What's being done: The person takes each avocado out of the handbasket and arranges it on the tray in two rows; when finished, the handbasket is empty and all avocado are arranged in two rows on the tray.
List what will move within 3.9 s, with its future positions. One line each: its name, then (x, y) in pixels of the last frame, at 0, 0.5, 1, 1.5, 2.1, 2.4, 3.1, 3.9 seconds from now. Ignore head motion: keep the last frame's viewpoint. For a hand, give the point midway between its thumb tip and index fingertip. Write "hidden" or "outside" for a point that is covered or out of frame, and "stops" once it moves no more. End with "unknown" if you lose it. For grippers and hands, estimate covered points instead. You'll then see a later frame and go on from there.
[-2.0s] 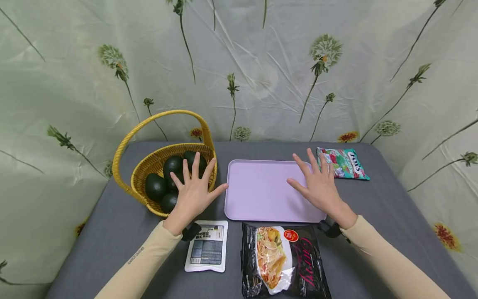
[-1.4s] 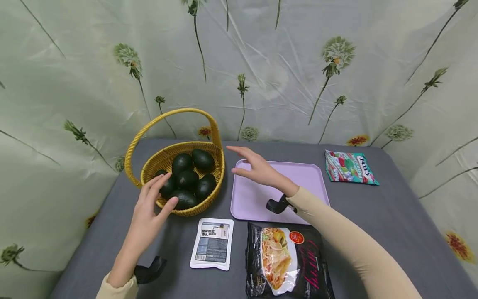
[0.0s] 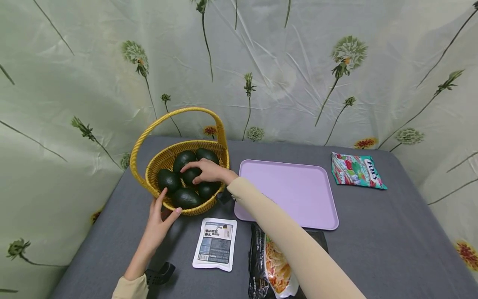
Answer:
dark green avocado: (192, 176) (192, 176) (207, 164) (256, 164) (253, 170) stops
right hand: (184, 177) (183, 177) (199, 160) (250, 158) (248, 165) (249, 165) (218, 166) (194, 189)

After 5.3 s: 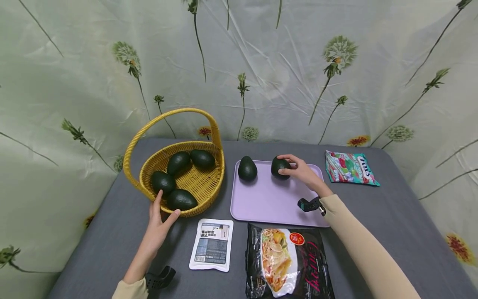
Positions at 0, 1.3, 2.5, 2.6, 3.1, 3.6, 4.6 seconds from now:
dark green avocado: (181, 200) (181, 200) (181, 200) (181, 200) (181, 199) (189, 186) (292, 159)
right hand: (277, 165) (276, 168) (235, 162) (218, 167) (170, 200) (177, 185) (289, 153)

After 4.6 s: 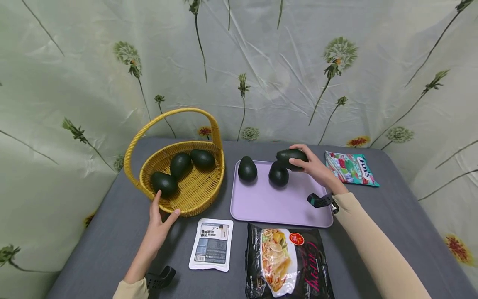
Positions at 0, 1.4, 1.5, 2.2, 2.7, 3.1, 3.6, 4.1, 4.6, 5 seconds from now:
dark green avocado: (292, 159) (311, 175) stops
dark green avocado: (202, 159) (202, 159) (202, 159) (202, 159) (202, 159) (202, 159) (201, 160) (200, 169) (213, 160) (248, 168)
right hand: (289, 154) (305, 171) (306, 171) (312, 167) (277, 153) (215, 154) (190, 158) (190, 170) (205, 157) (242, 164)

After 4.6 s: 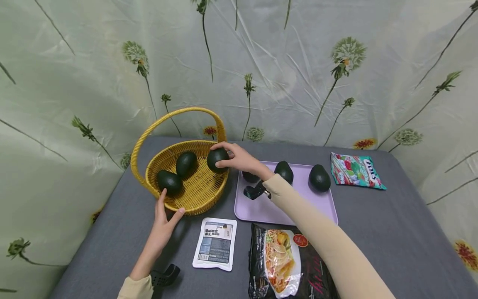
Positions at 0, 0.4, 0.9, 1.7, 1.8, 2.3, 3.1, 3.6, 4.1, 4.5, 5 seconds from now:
dark green avocado: (218, 159) (253, 169) (253, 199) (250, 203) stops
dark green avocado: (170, 182) (170, 182) (170, 182) (170, 182) (170, 182) (170, 182) (170, 182) (172, 184) (179, 190) (202, 172) (264, 166)
right hand: (210, 157) (247, 164) (248, 195) (245, 196) (246, 194) (238, 174) (170, 176) (164, 185) (169, 190) (194, 167) (262, 162)

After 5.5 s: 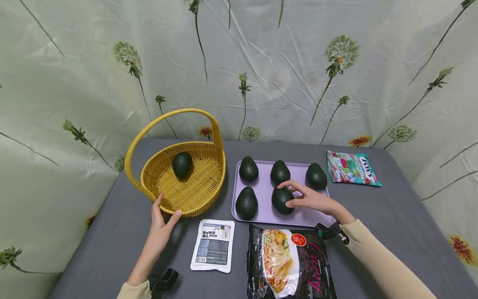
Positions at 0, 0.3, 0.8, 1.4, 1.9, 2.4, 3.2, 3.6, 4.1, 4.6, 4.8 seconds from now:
dark green avocado: (182, 165) (182, 165) (182, 165) (182, 165) (182, 165) (182, 165) (182, 165) (181, 167) (180, 176) (190, 168) (204, 161)
right hand: (281, 196) (276, 205) (278, 206) (278, 204) (280, 202) (272, 178) (186, 155) (171, 162) (174, 173) (179, 165) (193, 156)

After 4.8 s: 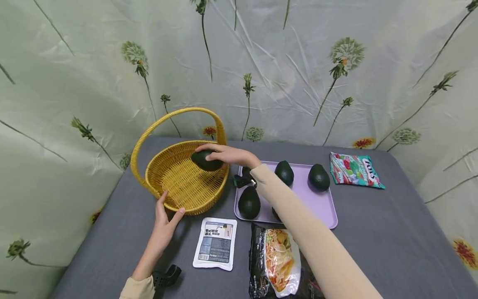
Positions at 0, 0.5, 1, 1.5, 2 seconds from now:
dark green avocado: (208, 159) (273, 160) (324, 187) (327, 210) (327, 210)
right hand: (198, 154) (266, 155) (319, 182) (321, 205) (320, 204)

